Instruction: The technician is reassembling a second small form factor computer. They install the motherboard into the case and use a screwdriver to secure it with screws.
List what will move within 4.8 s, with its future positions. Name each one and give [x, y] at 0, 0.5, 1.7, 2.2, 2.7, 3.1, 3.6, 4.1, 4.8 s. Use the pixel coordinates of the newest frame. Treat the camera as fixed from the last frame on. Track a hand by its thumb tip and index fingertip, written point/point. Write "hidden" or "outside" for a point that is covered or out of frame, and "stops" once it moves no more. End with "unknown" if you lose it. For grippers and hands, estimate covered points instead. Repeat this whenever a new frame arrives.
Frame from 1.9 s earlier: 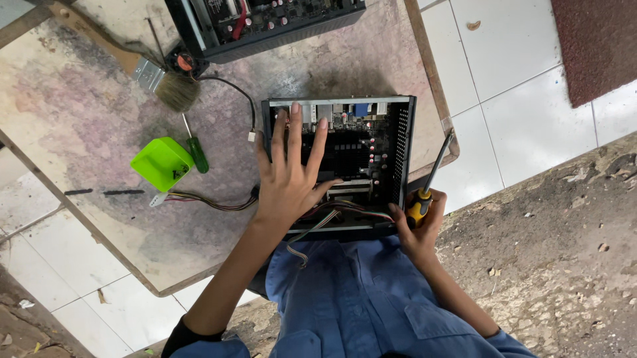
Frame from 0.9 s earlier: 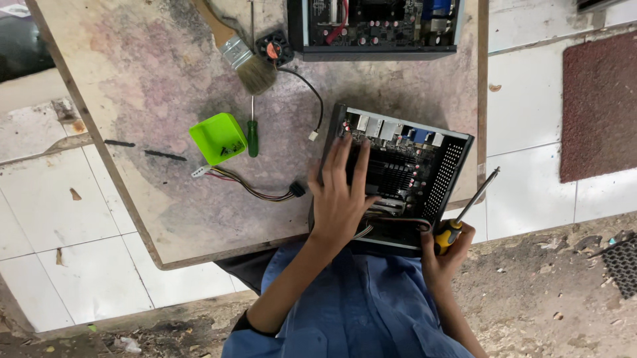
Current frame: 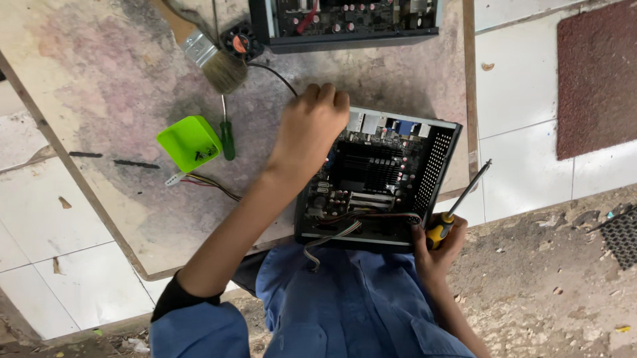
yellow and black screwdriver: [454, 208] [456, 209] [462, 109] [457, 109] [445, 112] [458, 113] [453, 105] [465, 110] [467, 111]
left hand: [308, 109]/[326, 119] [303, 107]/[327, 123] [310, 102]/[334, 104] [313, 107]/[340, 100] [409, 117]/[414, 122] [406, 109]/[412, 119] [401, 106]/[412, 111] [415, 126]/[415, 107] [382, 174]/[399, 158]
right hand: [419, 225]/[438, 222] [421, 223]/[443, 220] [449, 128]/[459, 126] [446, 127]/[450, 125] [440, 124]/[442, 120] [443, 123]/[444, 118] [436, 137]/[455, 121] [423, 132]/[449, 117] [415, 132]/[449, 120]

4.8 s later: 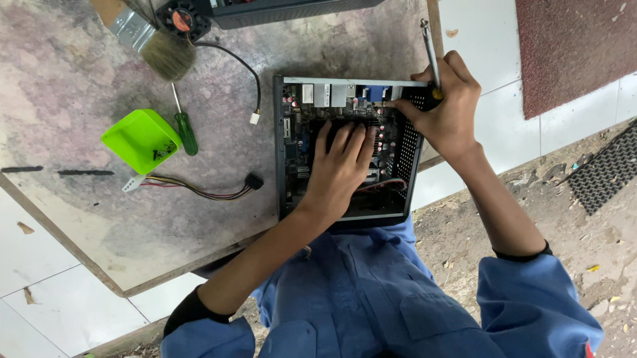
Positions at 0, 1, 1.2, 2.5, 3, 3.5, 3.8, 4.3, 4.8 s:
yellow and black screwdriver: [434, 72] [458, 76] [455, 75] [429, 73] [431, 75] [440, 74] [446, 73] stops
left hand: [356, 149]/[371, 129] [356, 161]/[372, 132] [354, 157]/[371, 136] [366, 144]/[362, 149] [369, 143]/[362, 150] [364, 143]/[360, 152] [363, 145]/[351, 161] [362, 142]/[356, 150] [361, 142]/[361, 143]
right hand: [384, 100]/[417, 82] [413, 80]/[425, 83] [400, 90]/[423, 82] [405, 82]/[410, 82] [409, 84]/[413, 85] stops

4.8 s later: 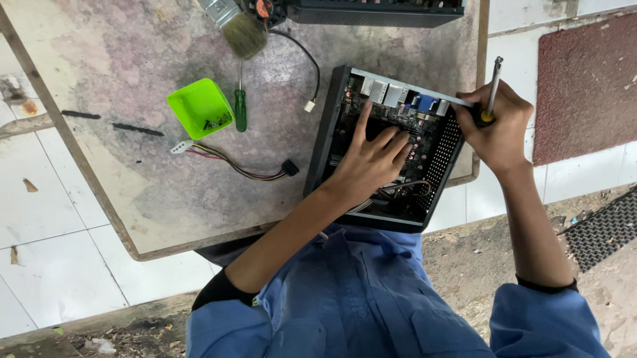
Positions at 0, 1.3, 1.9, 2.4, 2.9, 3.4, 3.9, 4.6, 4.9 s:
yellow and black screwdriver: [492, 96] [456, 94] [462, 81] [454, 76] [431, 84] hidden hidden hidden hidden
motherboard with black heatsink: [378, 136] [382, 136] [377, 138] [377, 139] [380, 155] [383, 143] stops
left hand: [402, 145]/[402, 146] [393, 151]/[407, 144] [398, 147]/[401, 149] [398, 147]/[402, 147] [382, 150]/[395, 156] [398, 157]/[409, 149] [390, 158]/[406, 150] [386, 162]/[411, 148] [386, 156]/[417, 145]
right hand: [457, 103]/[463, 102] [521, 79]/[467, 79] [425, 84]/[431, 99] [430, 72]/[435, 105] [397, 87]/[414, 77] [392, 84]/[356, 43] [417, 46]/[426, 78] [414, 83]/[421, 56] [396, 91]/[371, 72]

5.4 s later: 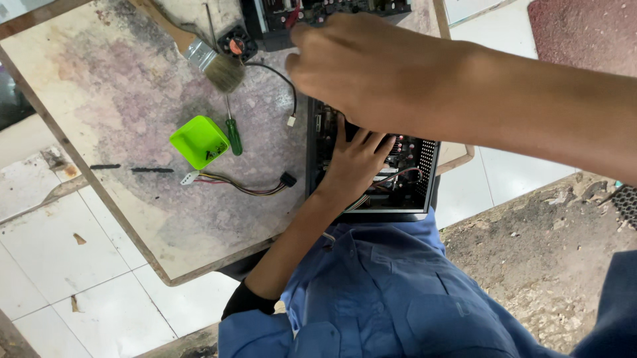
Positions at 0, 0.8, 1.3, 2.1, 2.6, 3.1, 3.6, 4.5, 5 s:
left hand: [377, 154]/[394, 136] [379, 155]/[395, 138] [386, 164]/[395, 138] stops
right hand: [336, 74]/[343, 86] [325, 86]/[302, 55] [364, 59]/[345, 64] [331, 61]/[362, 65] [359, 63]/[326, 62] [366, 82]/[311, 57] [344, 80]/[321, 71] [327, 77]/[306, 67] [337, 62]/[344, 75]

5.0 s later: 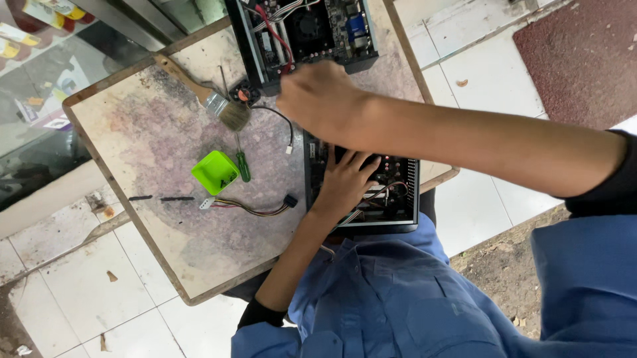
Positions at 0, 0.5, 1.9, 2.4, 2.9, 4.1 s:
yellow and black screwdriver: hidden [408, 71] [440, 149] [432, 166] [434, 174] [445, 170]
left hand: [372, 182]/[378, 160] [374, 183]/[379, 159] [390, 135]/[393, 106] [401, 120]/[390, 110] [398, 117]/[386, 110] [380, 179]/[395, 126]
right hand: [315, 103]/[320, 112] [431, 42]/[457, 50] [407, 172]/[424, 169] [410, 174]/[423, 183] [412, 178]/[423, 187] [410, 173]/[423, 183]

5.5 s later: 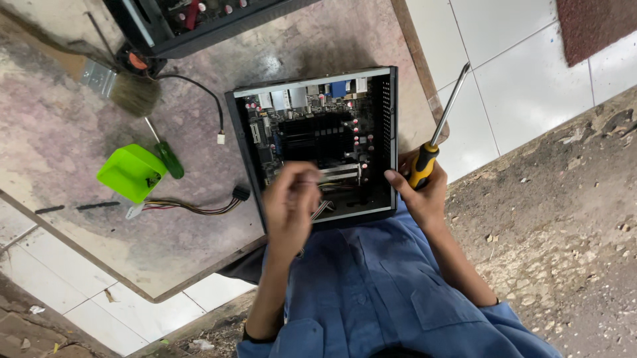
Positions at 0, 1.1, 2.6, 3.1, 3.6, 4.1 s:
left hand: [316, 180]/[321, 176] [323, 173]/[309, 135] [347, 155]/[353, 124] [344, 155]/[352, 126] [348, 162]/[353, 157] [361, 182]/[371, 158]

